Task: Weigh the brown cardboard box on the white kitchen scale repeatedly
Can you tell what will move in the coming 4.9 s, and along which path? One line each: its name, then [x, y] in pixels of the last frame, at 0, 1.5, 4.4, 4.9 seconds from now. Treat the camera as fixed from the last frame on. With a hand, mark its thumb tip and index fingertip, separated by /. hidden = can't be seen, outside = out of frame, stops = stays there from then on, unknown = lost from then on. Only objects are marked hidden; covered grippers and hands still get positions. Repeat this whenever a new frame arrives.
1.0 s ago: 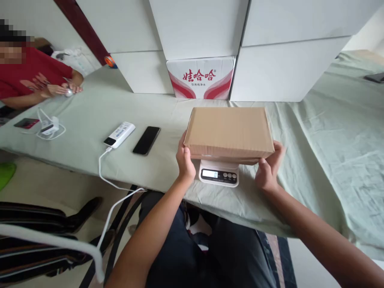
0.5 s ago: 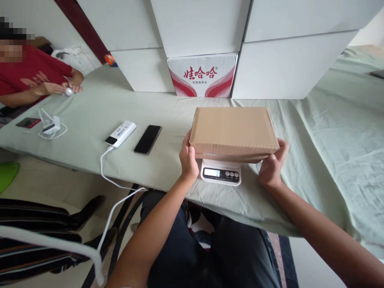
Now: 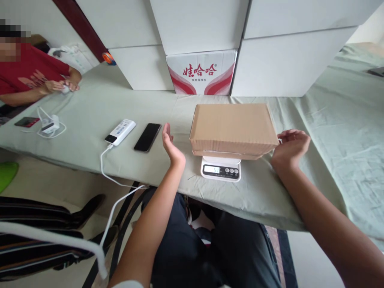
brown cardboard box: [233, 130] [233, 130] [233, 130] [228, 111]
left hand: [164, 133]/[168, 123] [179, 123]/[175, 139] [195, 118]/[191, 109] [192, 117]/[194, 110]
right hand: [297, 135]/[292, 135] [274, 136]/[283, 150] [262, 120]/[266, 109] [256, 119]/[251, 112]

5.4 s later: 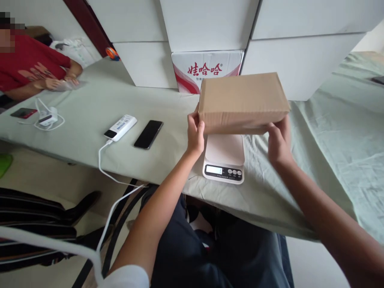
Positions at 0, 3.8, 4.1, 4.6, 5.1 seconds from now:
brown cardboard box: [242, 103] [242, 130] [242, 130] [251, 101] [237, 109]
left hand: [202, 120]/[203, 113] [182, 121]/[187, 133] [179, 128]/[191, 132] [200, 117]/[210, 116] [197, 115]/[204, 117]
right hand: [266, 124]/[266, 113] [280, 142]/[284, 149] [284, 142]/[281, 145] [279, 134]/[279, 127] [256, 128]/[259, 123]

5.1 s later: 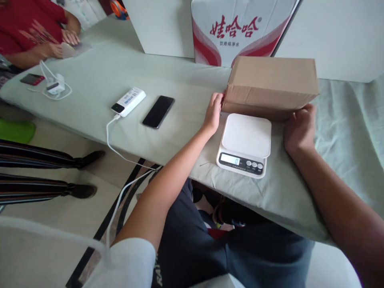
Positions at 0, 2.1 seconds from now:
brown cardboard box: [271, 86] [291, 84]
left hand: [217, 92]/[225, 95] [213, 107]/[214, 91]
right hand: [292, 114]/[298, 108] [313, 137]/[321, 124]

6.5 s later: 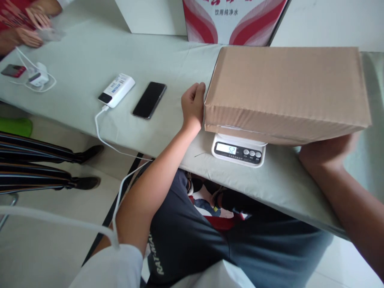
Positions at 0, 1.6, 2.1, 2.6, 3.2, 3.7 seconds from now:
brown cardboard box: [286, 95] [274, 49] [268, 66] [269, 67] [269, 67] [295, 33]
left hand: [203, 77]/[194, 101] [224, 88]/[224, 71] [219, 88]/[222, 79] [212, 83]/[213, 74] [209, 72]/[217, 70] [213, 68]/[219, 64]
right hand: [335, 111]/[323, 123] [320, 71]/[303, 64] [296, 88]/[298, 77] [316, 86]/[315, 76] [315, 88]/[311, 76] [332, 89]/[310, 74]

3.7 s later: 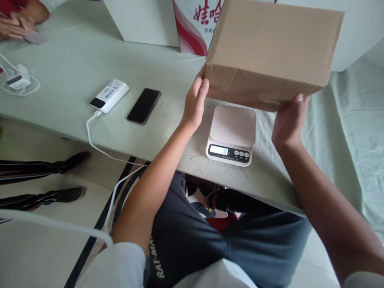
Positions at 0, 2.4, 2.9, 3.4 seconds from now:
brown cardboard box: [270, 54] [269, 103] stops
left hand: [206, 79]/[211, 76] [185, 85]/[186, 104] [192, 85]/[189, 106] [203, 92]/[197, 111]
right hand: [299, 99]/[284, 86] [314, 110]/[298, 122] unknown

